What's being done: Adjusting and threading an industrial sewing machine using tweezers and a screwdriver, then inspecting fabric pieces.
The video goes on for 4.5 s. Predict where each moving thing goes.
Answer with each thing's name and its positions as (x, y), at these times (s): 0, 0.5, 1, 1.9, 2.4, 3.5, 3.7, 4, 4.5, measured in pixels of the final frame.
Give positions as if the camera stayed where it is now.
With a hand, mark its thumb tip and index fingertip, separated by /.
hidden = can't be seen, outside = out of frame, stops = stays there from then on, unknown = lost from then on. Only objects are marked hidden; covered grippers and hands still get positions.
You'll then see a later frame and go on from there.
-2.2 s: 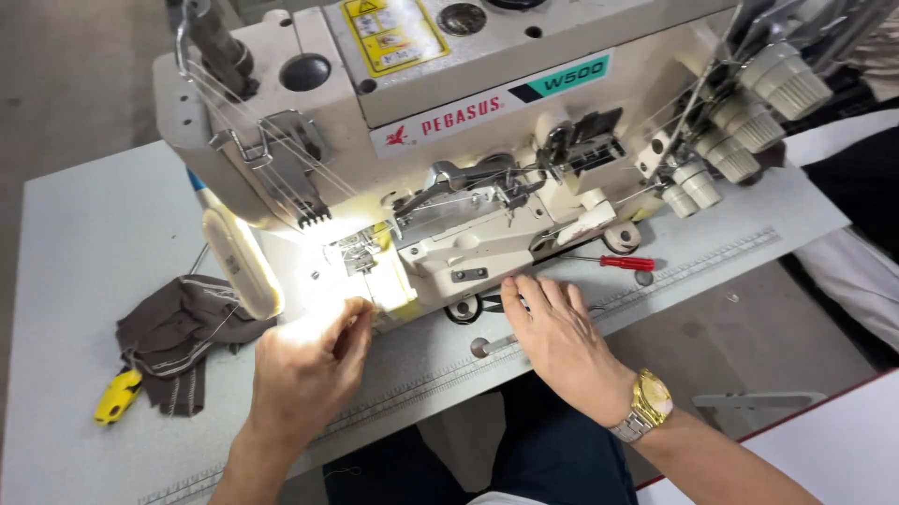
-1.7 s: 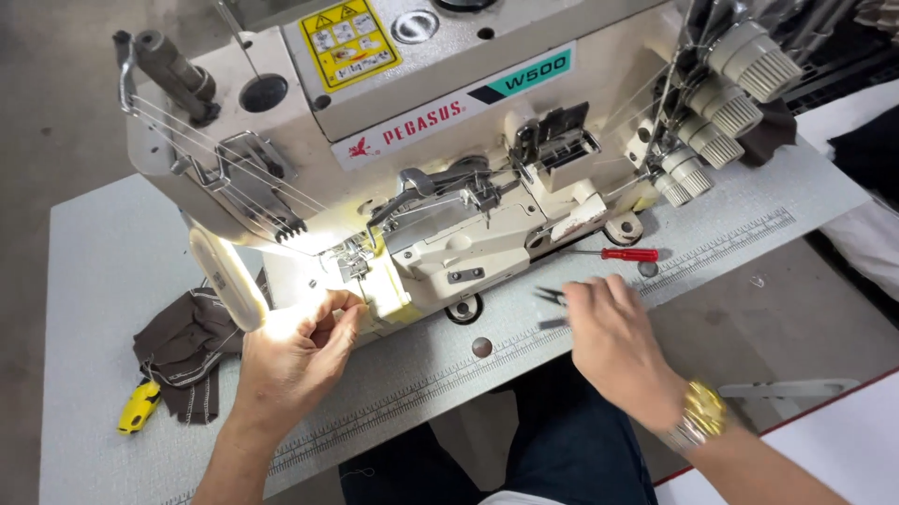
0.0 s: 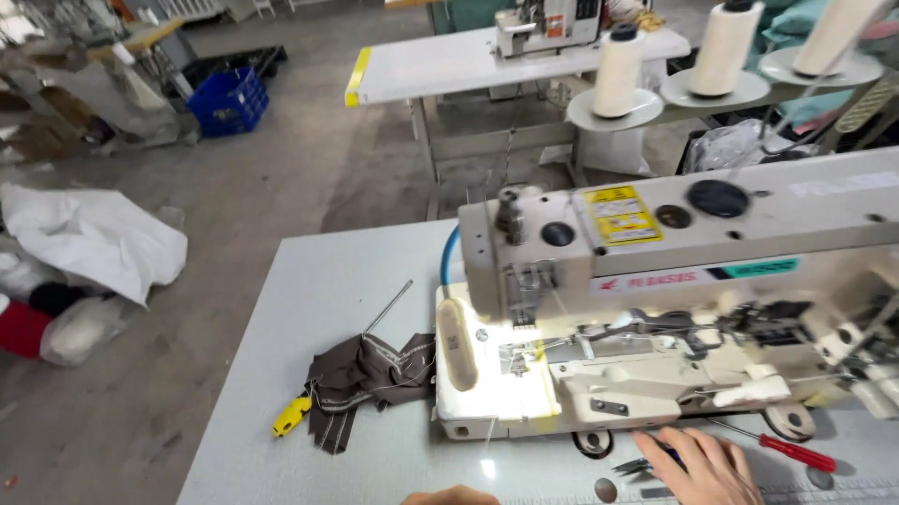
metal tweezers: (663, 492) hidden hidden (577, 478) (565, 469) (592, 424) (590, 411) stops
white sewing thread: hidden hidden hidden (513, 393) (506, 386) (532, 370) (534, 367) (534, 367) (529, 361)

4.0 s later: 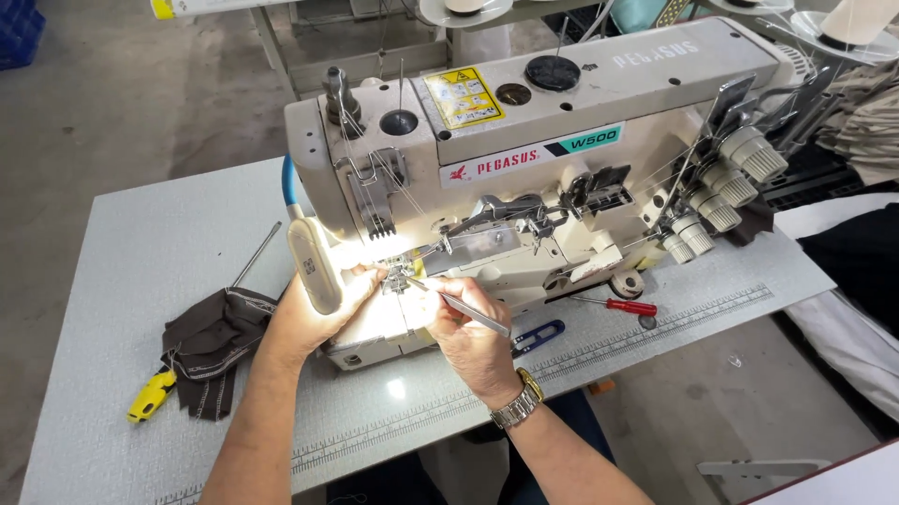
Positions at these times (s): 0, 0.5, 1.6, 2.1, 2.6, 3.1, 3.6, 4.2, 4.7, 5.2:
metal tweezers: (459, 306) (460, 304) (456, 308) (455, 308) (455, 309) (457, 311) (460, 305) (494, 344) (423, 321) (473, 434)
white sewing thread: (403, 278) (400, 274) (399, 274) (398, 273) (398, 273) (396, 272) (401, 316) (397, 306) (400, 320) (403, 335)
left hand: (381, 287)/(365, 263) (388, 290)/(367, 269) (372, 278)/(356, 266) (359, 262)/(347, 256) (342, 245)/(335, 242) (330, 242)/(327, 244) (281, 228)/(279, 226) (303, 313)/(288, 333) (250, 307)/(261, 294) (331, 397)/(362, 369)
right hand: (430, 297)/(434, 288) (432, 295)/(434, 287) (427, 293)/(430, 282) (425, 294)/(429, 285) (428, 295)/(429, 282) (428, 296)/(431, 284) (433, 291)/(431, 279) (464, 322)/(441, 323) (396, 323)/(379, 317) (443, 437)/(421, 441)

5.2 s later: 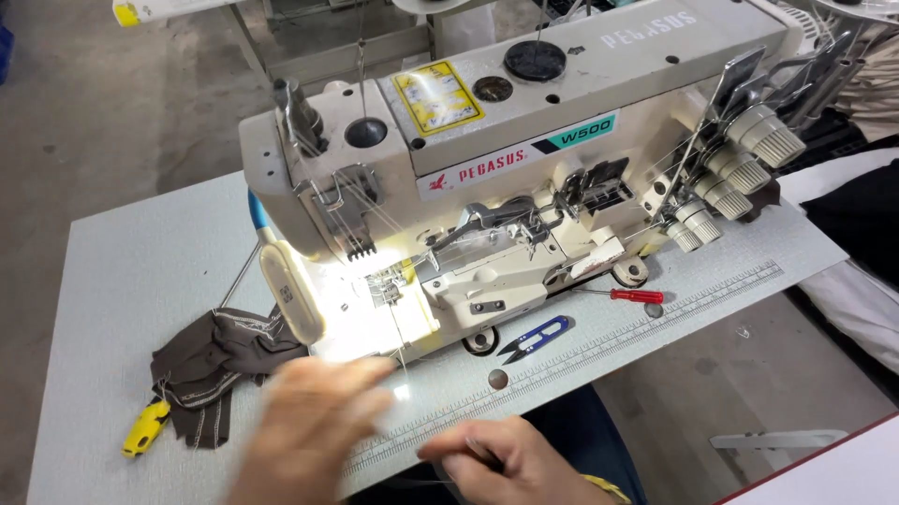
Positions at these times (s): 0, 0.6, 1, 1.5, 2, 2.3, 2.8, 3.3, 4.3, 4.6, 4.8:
metal tweezers: (480, 452) (547, 377) (578, 342) (458, 418) (454, 408) (440, 411) (527, 365) (544, 369) (436, 374) stops
blue thread snips: (534, 339) (539, 342) (583, 330) (429, 416) (430, 383) (407, 374) (513, 350) (519, 350) (531, 350) stops
white sewing thread: (400, 353) (396, 370) (385, 349) (384, 344) (393, 346) (390, 336) (353, 332) (384, 357) (373, 318) stops
left hand: (329, 425)/(360, 392) (388, 393)/(390, 384) (367, 358)/(364, 370) (373, 347)/(367, 359) (377, 352)/(376, 363) (383, 336)/(347, 390) (346, 339)/(329, 391) (334, 334)/(338, 314) (363, 311)/(370, 294) stops
right hand: (449, 458)/(427, 464) (573, 354)/(531, 330) (596, 349)/(584, 338) (431, 385)/(416, 438) (431, 348)/(409, 394) (414, 370)/(391, 399) (539, 349)/(519, 328) (524, 374)/(502, 355) (393, 361)/(394, 331) stops

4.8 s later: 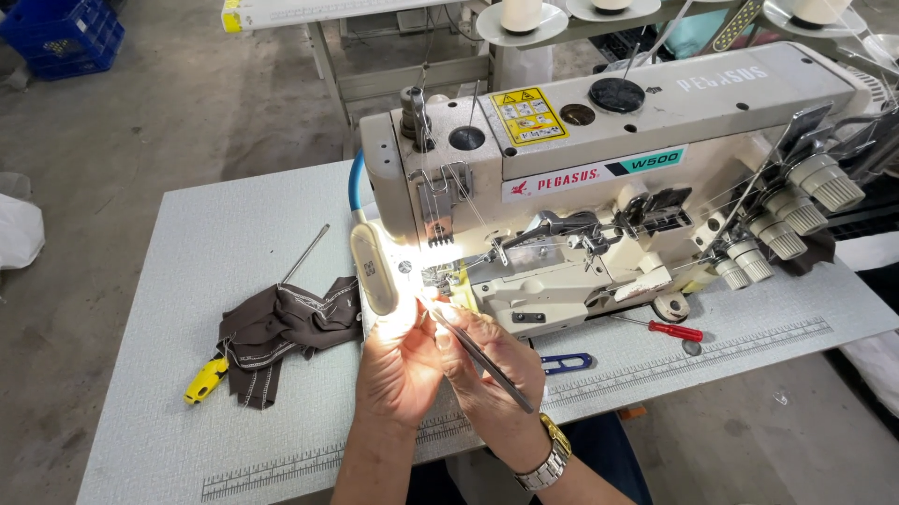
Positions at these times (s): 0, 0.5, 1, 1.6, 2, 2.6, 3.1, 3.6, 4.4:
metal tweezers: (480, 356) (485, 357) (501, 345) (492, 334) stops
white sewing thread: (423, 300) (424, 302) (443, 287) stops
left hand: (414, 302)/(415, 280) (411, 299)/(414, 281) (327, 327)/(317, 310) (425, 288)/(413, 264) (422, 285)/(397, 278) (423, 289)/(405, 288) (426, 285)/(400, 282) (422, 291)/(405, 277) (425, 285)/(403, 284)
right hand: (443, 341)/(450, 312) (447, 336)/(449, 315) (474, 329)/(479, 312) (469, 313)/(469, 304) (469, 309)/(469, 301) (463, 305)/(465, 297) (471, 307)/(469, 300) (471, 304)/(468, 296) (471, 306)/(473, 305)

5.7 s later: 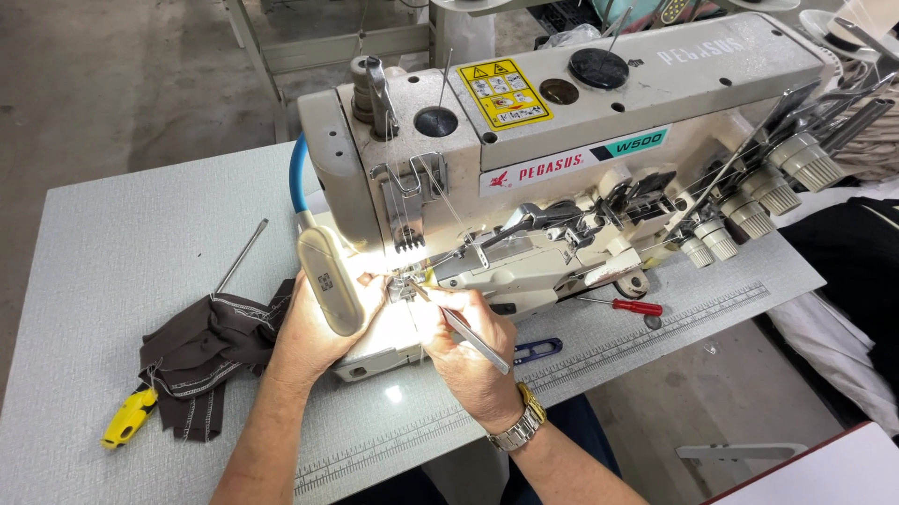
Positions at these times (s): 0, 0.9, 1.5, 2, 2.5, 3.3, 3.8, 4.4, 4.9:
metal tweezers: (465, 331) (460, 331) (457, 338) (451, 343) (455, 341) (454, 342) (445, 344) (452, 342) (443, 345)
left hand: (388, 284)/(367, 288) (391, 291)/(371, 298) (387, 279)/(363, 286) (382, 278)/(357, 284) (386, 281)/(361, 289) (380, 284)/(353, 291) (379, 288)/(351, 296) (366, 286)/(343, 294) (373, 293)/(352, 295)
right hand: (439, 305)/(435, 295) (436, 307)/(437, 296) (425, 308)/(430, 295) (431, 312)/(428, 298) (424, 310)/(429, 297) (422, 309)/(428, 296) (415, 312)/(424, 297) stops

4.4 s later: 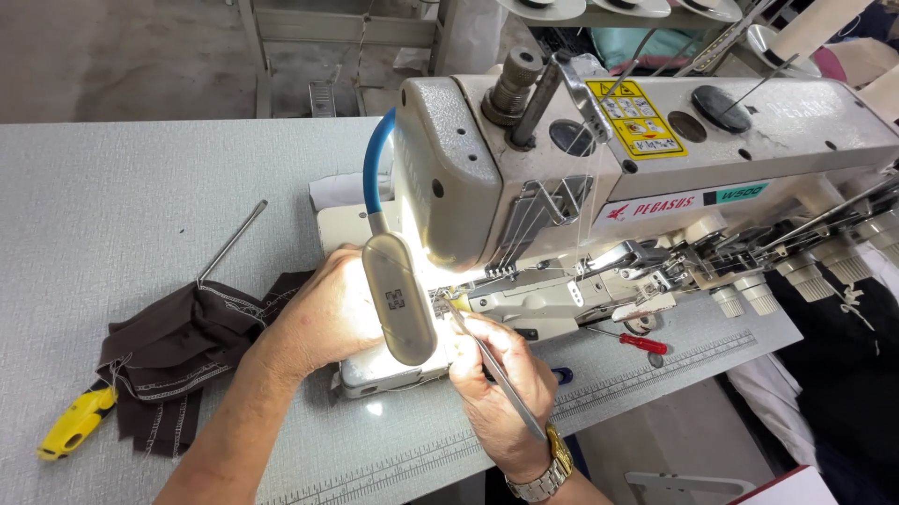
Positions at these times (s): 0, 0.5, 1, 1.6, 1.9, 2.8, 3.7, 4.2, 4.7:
metal tweezers: (499, 376) (492, 379) (497, 379) (503, 378) (504, 377) (509, 373) (546, 450) (527, 440) (595, 469)
white sewing thread: (448, 304) (446, 307) (452, 307) (457, 307) (456, 302) (446, 300) (469, 441) (478, 474) (549, 496)
left hand: (393, 298)/(372, 305) (402, 307)/(383, 308) (407, 320)/(393, 313) (412, 329)/(400, 311) (405, 330)/(395, 308) (379, 332)/(386, 278) (468, 474)/(477, 456) (464, 479)/(466, 475) unknown
right hand: (464, 336)/(476, 320) (459, 337)/(470, 324) (471, 338)/(478, 323) (471, 330)/(479, 319) (472, 337)/(485, 322) (480, 338)/(488, 319) (516, 478)/(492, 457) (519, 471)/(498, 435) outside/(535, 481)

